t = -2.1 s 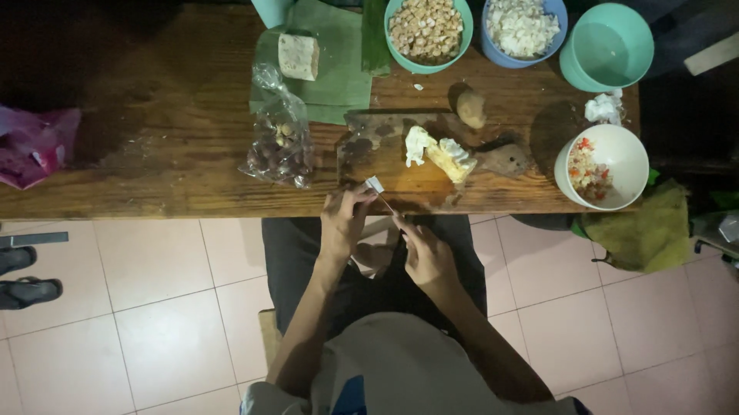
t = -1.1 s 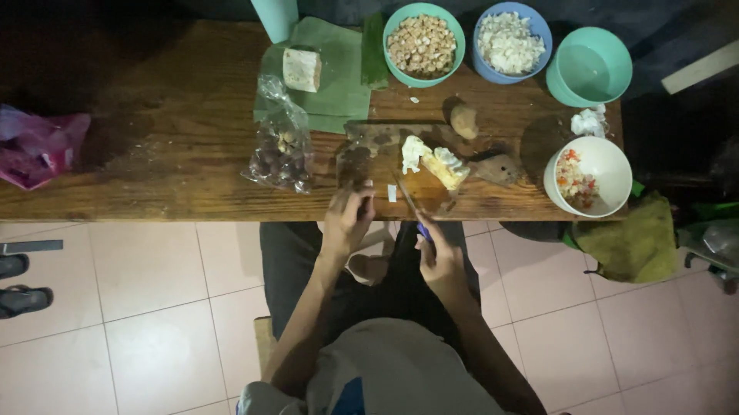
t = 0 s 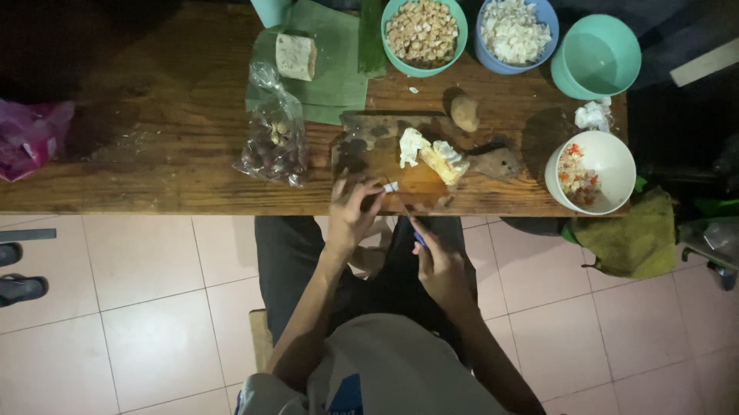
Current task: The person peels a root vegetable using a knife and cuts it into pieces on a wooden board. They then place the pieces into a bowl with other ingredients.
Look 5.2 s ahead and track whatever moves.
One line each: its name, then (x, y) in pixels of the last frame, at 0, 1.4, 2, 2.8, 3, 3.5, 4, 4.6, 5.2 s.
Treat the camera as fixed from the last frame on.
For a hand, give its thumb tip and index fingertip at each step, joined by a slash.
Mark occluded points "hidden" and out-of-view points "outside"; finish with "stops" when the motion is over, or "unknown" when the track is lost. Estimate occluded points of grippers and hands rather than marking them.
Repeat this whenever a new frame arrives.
knife with purple handle: (410, 218) (404, 226) (400, 219) (421, 224) (408, 218) (396, 218) (401, 215) (405, 211) (387, 212)
small white food strip: (390, 187) (390, 190) (390, 190) (365, 180) (380, 188) (382, 189) (383, 188) (376, 191) (376, 190)
left hand: (382, 194)/(378, 182) (373, 197)/(364, 186) (386, 198)/(384, 186) (366, 191)/(358, 187) (370, 198)/(369, 192) (374, 200)/(371, 192) (373, 197)/(365, 190) stops
right hand: (418, 245)/(413, 220) (411, 253)/(407, 224) (407, 246)/(402, 219) (426, 249)/(426, 226) (419, 252)/(417, 228) (402, 243)/(396, 211) (410, 246)/(404, 213) (413, 239)/(409, 210) (396, 248)/(394, 219)

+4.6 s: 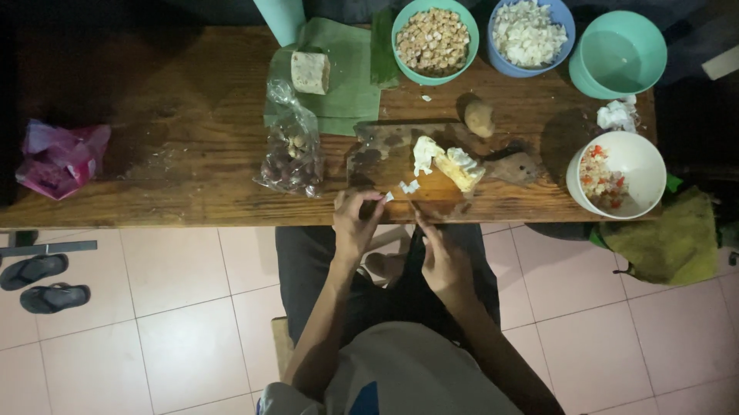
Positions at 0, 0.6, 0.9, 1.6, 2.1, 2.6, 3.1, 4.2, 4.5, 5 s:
knife with purple handle: (418, 216) (399, 218) (396, 215) (436, 219) (433, 223) (421, 222) (436, 231) (502, 187) (552, 94) (542, 135)
small white food strip: (388, 197) (388, 196) (388, 194) (393, 200) (397, 194) (401, 186) (398, 187) (457, 130) hidden hidden
left hand: (384, 202)/(377, 195) (381, 201)/(375, 194) (383, 200)/(377, 193) (381, 207)/(374, 197) (395, 199)/(388, 192) (399, 198)/(396, 176) (399, 198)/(401, 176) (450, 132)/(451, 124) (525, 14)/(545, 2) (511, 43)/(520, 34)
right hand: (427, 244)/(421, 214) (410, 253)/(406, 225) (404, 248)/(400, 217) (449, 248)/(441, 224) (440, 250)/(439, 221) (435, 248)/(426, 215) (452, 250)/(441, 228) (507, 214)/(512, 187) (542, 135)/(558, 83) (526, 180)/(544, 135)

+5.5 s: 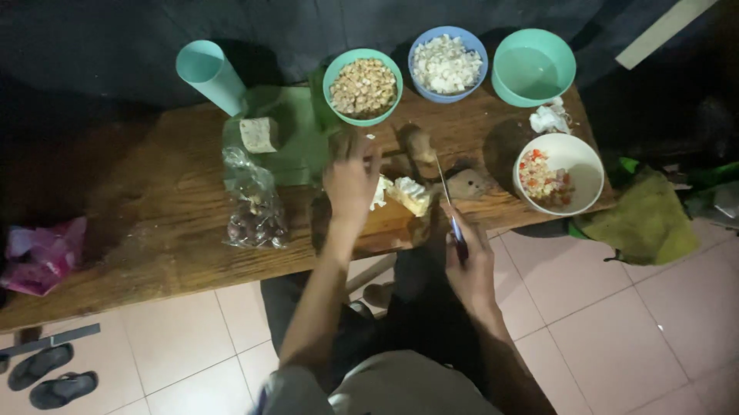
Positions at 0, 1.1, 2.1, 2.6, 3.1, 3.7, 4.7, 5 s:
knife with purple handle: (450, 210) (375, 197) (367, 196) (366, 200) (391, 180) (397, 177) (379, 200) (379, 203)
large ragged white food chunk: (381, 190) (368, 239) (368, 249) (357, 245) (363, 227) (343, 200) (333, 200) (333, 200)
small oblong white food piece: hidden hidden hidden hidden hidden (374, 210) (372, 230) (376, 230)
left hand: (381, 154)/(365, 135) (352, 245)/(348, 226) (348, 251)/(347, 234) (342, 240)/(339, 223) (349, 230)/(341, 214) (330, 203)/(327, 191) (353, 225)/(355, 213) (342, 235)/(348, 222)
right hand: (451, 238)/(450, 205) (366, 234)/(362, 229) (373, 238)/(369, 231) (357, 236)/(353, 221) (371, 218)/(371, 217) (375, 215)/(377, 210) (372, 234)/(371, 224) (378, 232)/(373, 221)

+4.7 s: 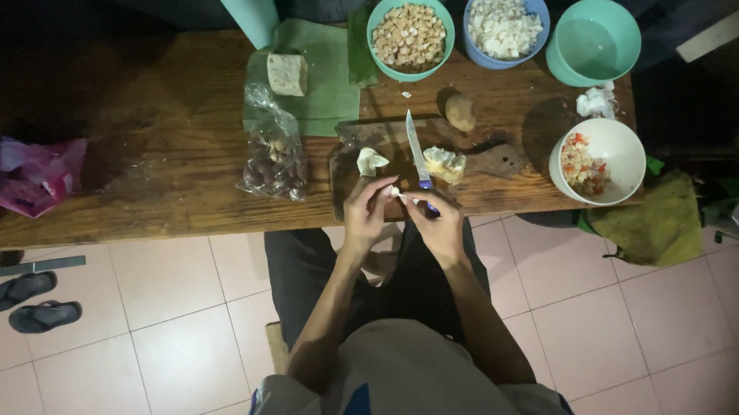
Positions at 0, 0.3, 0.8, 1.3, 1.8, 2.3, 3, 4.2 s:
knife with purple handle: (420, 167) (418, 171) (433, 202) (403, 221) (403, 221) (403, 220) (431, 223) (457, 219)
left hand: (388, 190)/(393, 177) (375, 199)/(385, 186) (381, 201)/(379, 190) (380, 202)/(383, 194) (379, 198)/(361, 196) (377, 196)/(367, 190) (389, 198)/(390, 189) (389, 195)/(391, 178)
right hand: (407, 202)/(408, 192) (412, 201)/(410, 189) (439, 230)/(441, 202) (417, 252)/(411, 227) (419, 251)/(410, 225) (413, 250)/(407, 218) (437, 250)/(437, 225) (462, 251)/(464, 224)

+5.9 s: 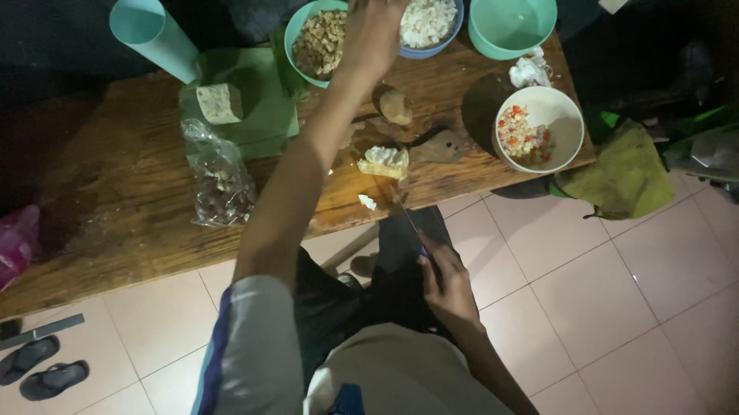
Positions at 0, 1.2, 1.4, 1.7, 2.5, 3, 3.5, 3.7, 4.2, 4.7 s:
knife with purple handle: (416, 231) (370, 249) (366, 250) (355, 233) (351, 237) (345, 230) (383, 217) (382, 194) (354, 189) (446, 1)
small oblong white food piece: (367, 202) (363, 211) (365, 210) (363, 205) (353, 206) (355, 207) (360, 200) (359, 198) hidden hidden
left hand: (391, 22)/outside (363, 235)/(356, 214) (363, 236)/(357, 214) (361, 236)/(356, 213) (364, 239)/(352, 213) (363, 240)/(357, 216) (368, 213)/(350, 199) (361, 206)/(352, 191) (361, 203)/(355, 196) (392, 27)/(398, 17)
right hand: (423, 259)/(421, 234) (396, 271)/(389, 249) (393, 272)/(383, 245) (390, 258)/(376, 229) (393, 262)/(373, 232) (388, 253)/(367, 224) (407, 231)/(403, 207) (400, 211)/(398, 192) (383, 200)/(385, 178) (435, 41)/(445, 28)

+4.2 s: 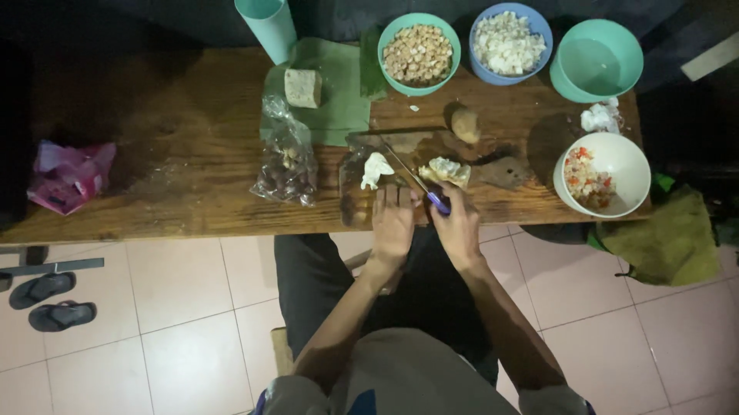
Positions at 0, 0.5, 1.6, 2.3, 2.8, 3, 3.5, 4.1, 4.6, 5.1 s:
knife with purple handle: (421, 184) (552, 21) (425, 180) (409, 187) stops
large ragged white food chunk: (375, 169) (375, 169) (384, 172) (393, 203) (403, 218) (404, 215) (405, 225) (403, 235) (407, 227) (395, 235)
left hand: (414, 202)/(409, 194) (480, 40)/(488, 31) (388, 178)/(373, 159) (384, 207)/(382, 199) (390, 221)/(389, 207) (394, 221)/(389, 206) (396, 224)/(393, 211) (395, 232)/(397, 217) (399, 231)/(397, 216) (392, 220)/(393, 211)
right hand: (434, 203)/(442, 182) (521, 59)/(534, 49) (416, 203)/(426, 194) (404, 217)/(407, 193) (413, 223)/(415, 214) (416, 217)/(417, 214) (418, 217)/(416, 215) (419, 227)/(413, 220) (411, 237)/(413, 218) (400, 235)/(400, 223)

